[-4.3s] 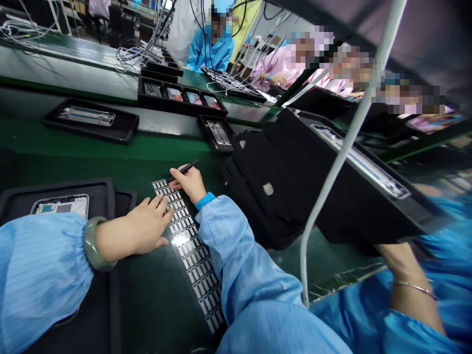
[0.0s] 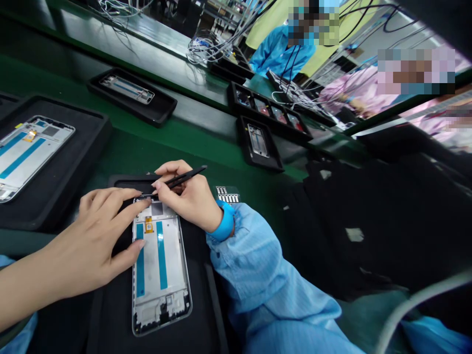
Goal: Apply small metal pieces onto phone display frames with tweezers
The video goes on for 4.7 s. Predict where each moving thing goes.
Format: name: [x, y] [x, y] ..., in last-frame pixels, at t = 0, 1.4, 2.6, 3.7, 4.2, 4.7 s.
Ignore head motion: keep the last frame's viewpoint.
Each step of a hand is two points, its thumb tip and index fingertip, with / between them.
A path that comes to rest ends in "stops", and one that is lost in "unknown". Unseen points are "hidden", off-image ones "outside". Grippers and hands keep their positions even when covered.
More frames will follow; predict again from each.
black tweezers: [179, 180] [169, 177] [173, 183] [172, 184] [218, 128] [265, 190]
black tray with phone display frame: [159, 269] [159, 269] [159, 269] [159, 267] [169, 123] [157, 113]
left hand: [142, 237]/[150, 205] [141, 237]/[149, 206] [141, 240]/[149, 206] [140, 238]/[151, 209] [128, 214]/[129, 179] [146, 237]/[155, 199]
right hand: [154, 184]/[155, 174] [148, 183]/[144, 177] [147, 189]/[147, 182] [171, 182]/[162, 174] [213, 126]/[214, 131] [251, 181]/[255, 186]

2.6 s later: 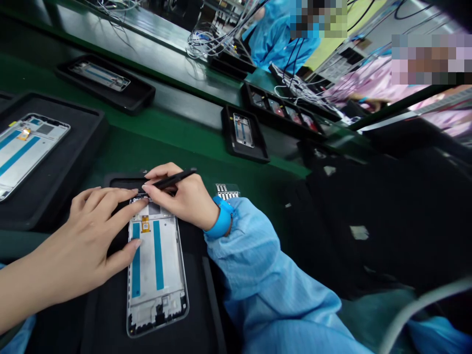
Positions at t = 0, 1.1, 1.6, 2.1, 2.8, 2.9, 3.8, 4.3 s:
black tweezers: [170, 181] [170, 182] [218, 124] [266, 188] [249, 180] [249, 181] [216, 202] [202, 213]
black tray with phone display frame: [156, 269] [156, 266] [167, 120] [155, 110] stops
small metal piece: hidden hidden hidden hidden hidden hidden [175, 211] [166, 218]
left hand: [138, 239]/[147, 204] [137, 238]/[148, 207] [125, 213]/[126, 177] [144, 236]/[152, 197] [226, 231]/[223, 215] [225, 232]/[223, 216] [156, 237]/[159, 209] [148, 256]/[156, 223]
right hand: [143, 188]/[143, 180] [169, 180]/[160, 172] [213, 122]/[214, 128] [251, 179]/[255, 183] [230, 180]/[236, 182] [231, 179]/[237, 181] [190, 200]/[193, 201] [173, 214]/[179, 214]

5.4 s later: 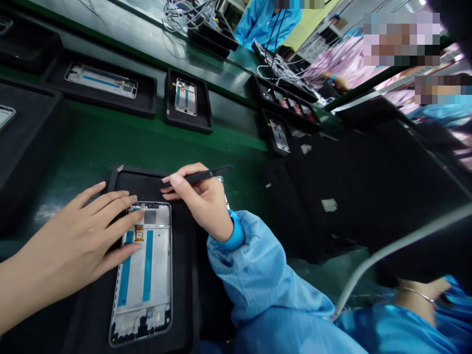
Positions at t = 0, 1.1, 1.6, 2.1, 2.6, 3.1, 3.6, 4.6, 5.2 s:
black tweezers: [198, 177] [175, 189] [175, 186] [158, 203] [174, 191] [169, 187] [174, 190] [223, 148] [240, 162]
black tray with phone display frame: [142, 270] [142, 270] [142, 270] [142, 270] [142, 270] [142, 270] [142, 270] [154, 172] [155, 90]
black tray with phone display frame: [187, 99] [187, 99] [187, 99] [187, 99] [187, 99] [187, 99] [187, 99] [140, 66] [144, 159]
left hand: [136, 243]/[143, 216] [137, 243]/[144, 209] [136, 243]/[144, 210] [136, 246]/[144, 211] [135, 249]/[147, 209] [134, 250]/[145, 208] [134, 245]/[144, 213] [121, 92]/[119, 87] unknown
right hand: [162, 180]/[167, 183] [151, 194]/[153, 190] [150, 193]/[152, 190] [147, 200]/[142, 201] [147, 197]/[149, 195] [145, 194]/[145, 193] [155, 189]/[157, 188] [212, 145]/[211, 147] [231, 149]/[225, 163]

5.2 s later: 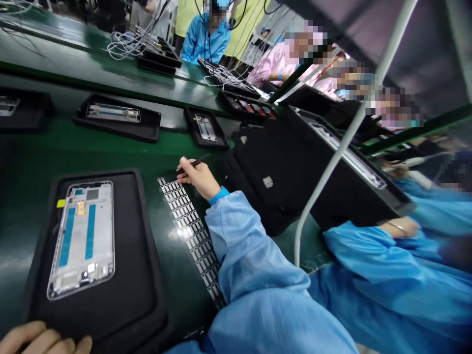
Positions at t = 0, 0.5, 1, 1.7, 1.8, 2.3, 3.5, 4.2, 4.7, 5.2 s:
black tweezers: [192, 164] [186, 168] [181, 169] [138, 186] [129, 190] [122, 186] [114, 204] [119, 183] [118, 185] [115, 185]
black tray with phone display frame: [93, 181] [109, 273] stops
small metal piece: hidden hidden hidden [111, 216] [103, 223] [95, 207] [90, 214] [92, 209] stops
right hand: [180, 155]/[181, 168] [168, 169]/[176, 173] [166, 168]/[172, 172] [105, 200]/[120, 190] [96, 203]/[112, 195] [90, 188]/[107, 189] [87, 208]/[93, 207] [89, 194]/[98, 186] [92, 193]/[95, 188] [89, 195]/[94, 187]

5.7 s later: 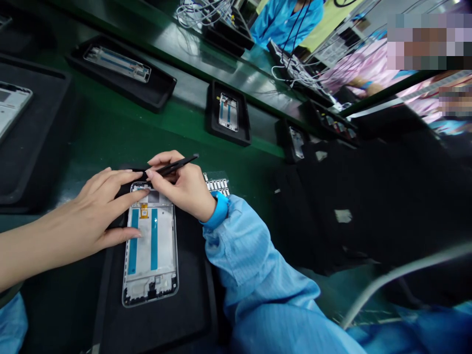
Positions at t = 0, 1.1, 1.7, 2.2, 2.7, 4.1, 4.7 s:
black tweezers: [171, 168] [178, 164] [176, 170] [176, 178] [181, 171] [166, 172] [177, 175]
right hand: [145, 172]/[146, 166] [152, 169]/[155, 162] [151, 172]/[153, 169] [149, 178]/[150, 176] [153, 176]/[154, 161] [146, 178]/[136, 167] [151, 184]/[149, 164]

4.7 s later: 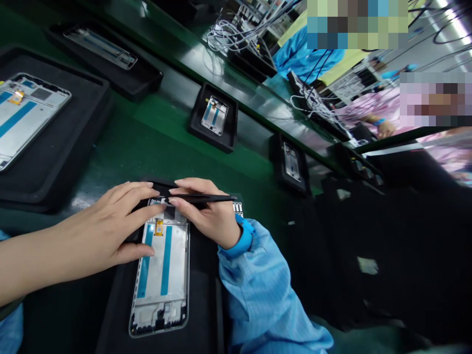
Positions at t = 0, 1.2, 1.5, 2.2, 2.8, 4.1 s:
black tweezers: [201, 199] [208, 201] [204, 193] [202, 193] [199, 196] [193, 183]
right hand: [171, 202]/[174, 182] [175, 200]/[176, 188] [175, 196]/[175, 180] [170, 199]/[172, 182] [167, 200]/[167, 190] [163, 189]/[165, 176]

